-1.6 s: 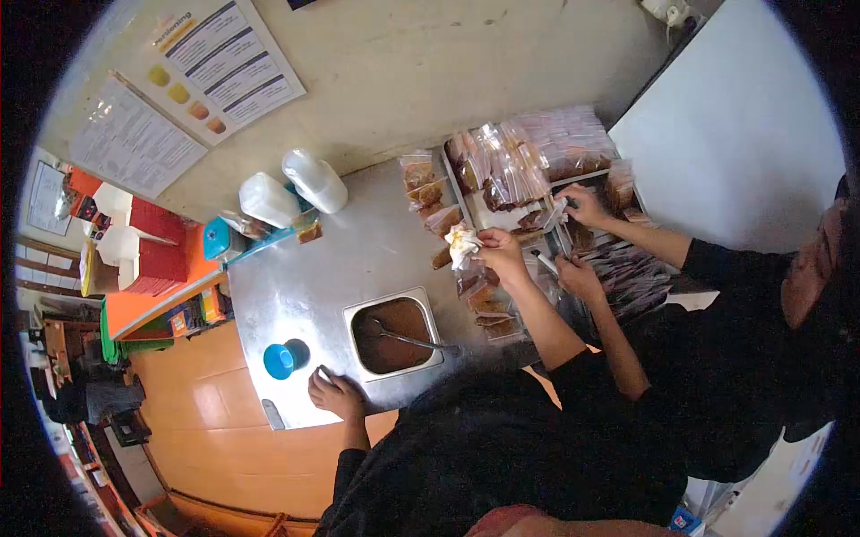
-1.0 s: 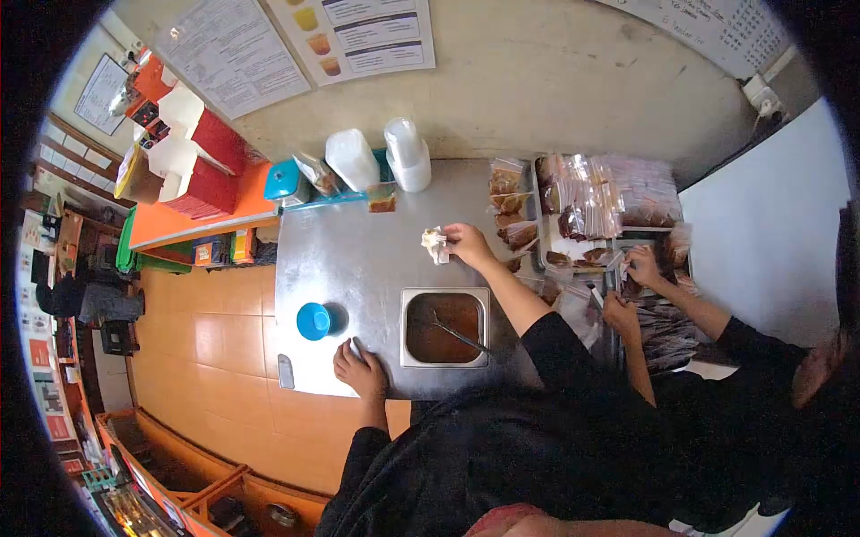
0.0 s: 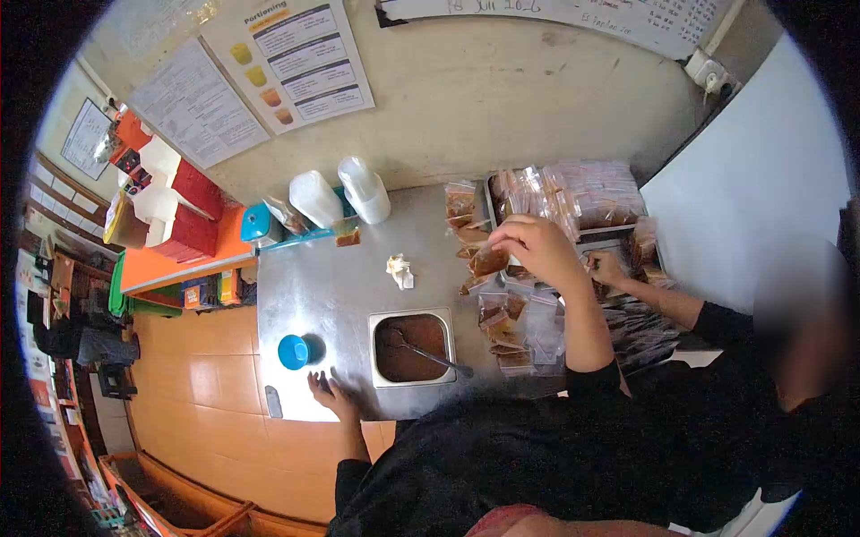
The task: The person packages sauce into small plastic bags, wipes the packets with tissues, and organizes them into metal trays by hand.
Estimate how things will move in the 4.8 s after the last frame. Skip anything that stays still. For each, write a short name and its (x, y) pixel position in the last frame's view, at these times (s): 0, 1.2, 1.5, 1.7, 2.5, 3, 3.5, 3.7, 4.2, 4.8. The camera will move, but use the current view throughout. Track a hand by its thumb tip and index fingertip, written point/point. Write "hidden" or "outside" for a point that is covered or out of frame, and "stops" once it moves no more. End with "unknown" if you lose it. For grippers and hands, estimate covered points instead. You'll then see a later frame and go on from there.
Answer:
bunch of brown sauce packets: (489, 259) (388, 380) (381, 375) (377, 372) (374, 342) (384, 357) (388, 363) (390, 364) (390, 363) (474, 368)
left hand: (329, 379)/(313, 371) (316, 359)/(380, 338) (315, 358)/(368, 343) (315, 351)/(364, 334) (320, 321)/(363, 308) (324, 329)/(368, 311) (327, 328)/(370, 311) (329, 330)/(367, 314) (330, 326)/(366, 324) (440, 331)/(475, 319)
right hand: (501, 244)/(498, 240) (379, 415)/(382, 411) (370, 396)/(362, 383) (364, 391)/(352, 383) (378, 402)/(373, 394) (378, 370)/(365, 364) (391, 375)/(381, 377) (389, 384)/(387, 380) (396, 397)/(384, 381) (493, 373)/(486, 369)

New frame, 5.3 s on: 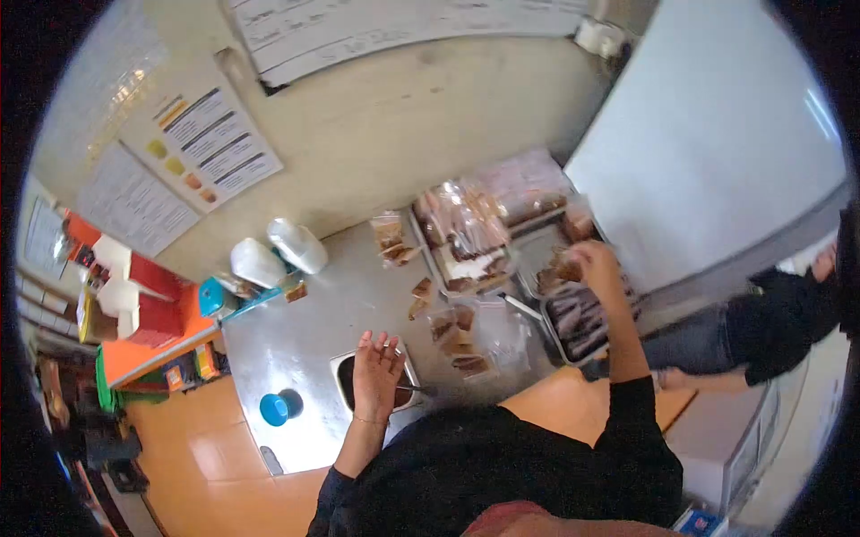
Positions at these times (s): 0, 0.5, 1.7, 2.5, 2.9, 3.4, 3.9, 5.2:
bunch of brown sauce packets: (558, 273) hidden hidden (553, 235) (558, 231) stops
left hand: (362, 343)/(371, 331) (319, 459)/(312, 456) (329, 438)/(321, 455) (329, 414)/(316, 427) (319, 405)/(306, 418) (324, 429)/(313, 442) stops
right hand: (577, 255)/(574, 249) (527, 196)/(527, 194) (564, 221)/(564, 220) (562, 224)/(561, 222) (564, 227)/(562, 222) (575, 252)/(580, 241) (559, 245)/(559, 246) (599, 244)/(597, 236)

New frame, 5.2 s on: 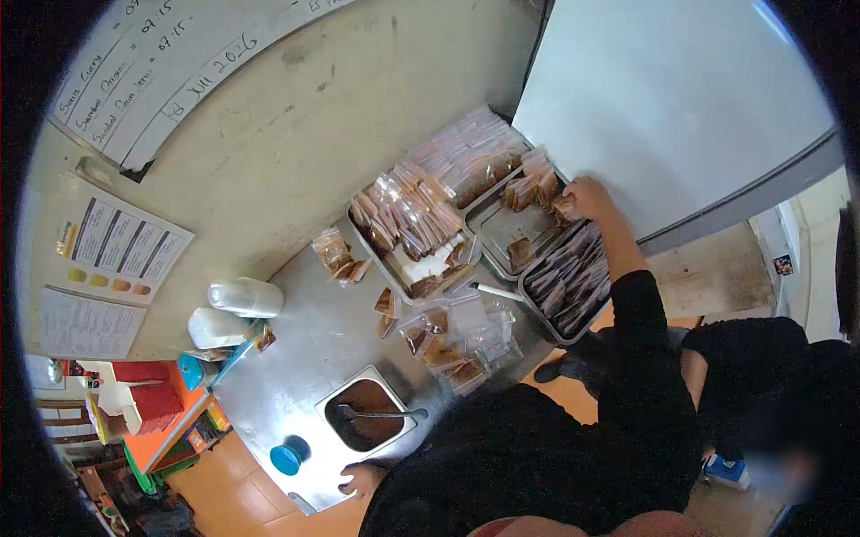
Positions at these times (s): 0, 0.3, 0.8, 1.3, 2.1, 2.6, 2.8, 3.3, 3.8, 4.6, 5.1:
small brown sauce packet: (520, 251) (520, 251) (520, 251) (520, 251) (520, 251) (520, 251) (520, 251) (520, 251) (520, 251) (521, 255) (522, 194)
right hand: (569, 201)/(565, 192) (557, 203)/(556, 202) (571, 203)/(565, 193) (569, 204)/(559, 200) (565, 186)/(565, 176) (571, 203)/(571, 196) (562, 195)/(565, 187) (571, 224)/(575, 222) (571, 223)/(565, 224) (535, 270)/(530, 264) (540, 198)/(539, 196)

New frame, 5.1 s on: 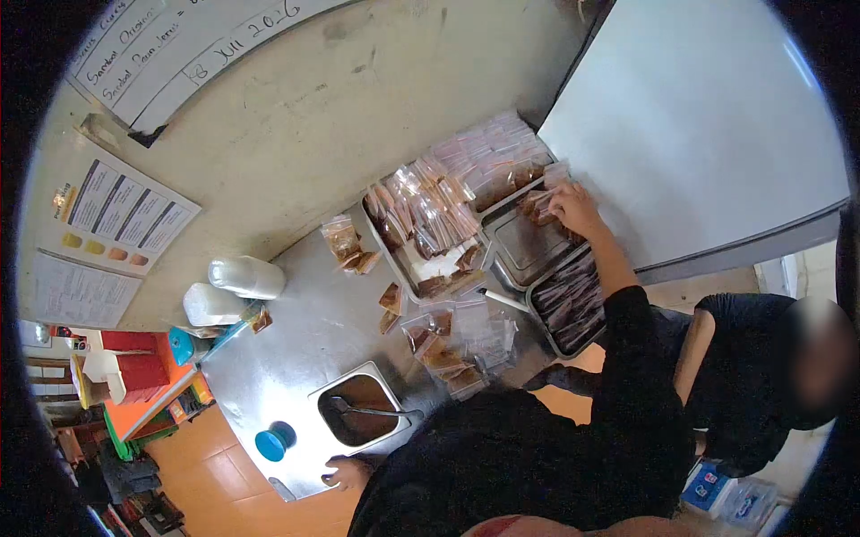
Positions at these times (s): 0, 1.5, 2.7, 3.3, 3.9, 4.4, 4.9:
right hand: (559, 212)/(558, 210) (546, 200)/(549, 200) (551, 228)/(543, 215) (542, 217)/(537, 216) (491, 267)/(478, 253) (490, 286)/(489, 281) (464, 407)/(444, 375)

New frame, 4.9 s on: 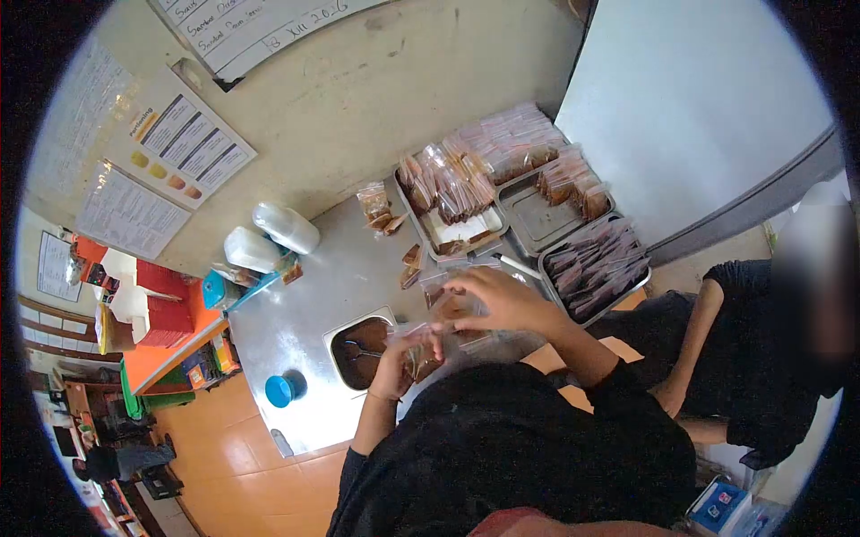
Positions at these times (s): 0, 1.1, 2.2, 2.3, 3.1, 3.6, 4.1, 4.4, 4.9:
stack of clear sauce packets: (464, 320) (469, 344) (477, 339) (480, 334) (577, 216) (569, 212) (573, 205) stops
left hand: (419, 338)/(439, 329) (434, 312)/(472, 301) (498, 342)/(495, 303) (500, 343)/(499, 301) (431, 278)/(433, 262) (430, 281)/(435, 273) (434, 282)/(437, 275) (447, 294)/(450, 286) (438, 306)/(443, 297)
right hand: (463, 333)/(446, 299) (482, 353)/(484, 342) (487, 318)/(482, 306) (491, 316)/(485, 302) (577, 203)/(576, 195) (567, 201)/(562, 195) (583, 203)/(584, 194) (584, 223)/(586, 217) (582, 228)/(586, 228)

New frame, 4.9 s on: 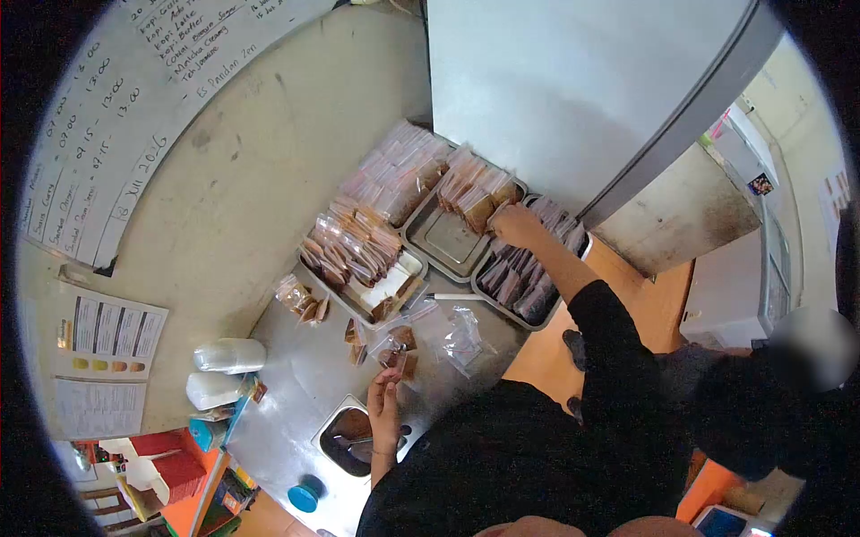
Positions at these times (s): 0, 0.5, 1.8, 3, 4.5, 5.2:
stack of clear sauce packets: (478, 209) (478, 209) (474, 211) (464, 200) stops
left hand: (390, 384)/(391, 372) (374, 380)/(373, 369) stops
right hand: (501, 231)/(506, 228) (479, 239)/(483, 233) (473, 202)/(470, 198) (502, 211)/(503, 211) (476, 225)/(481, 218) (473, 221)/(480, 207)

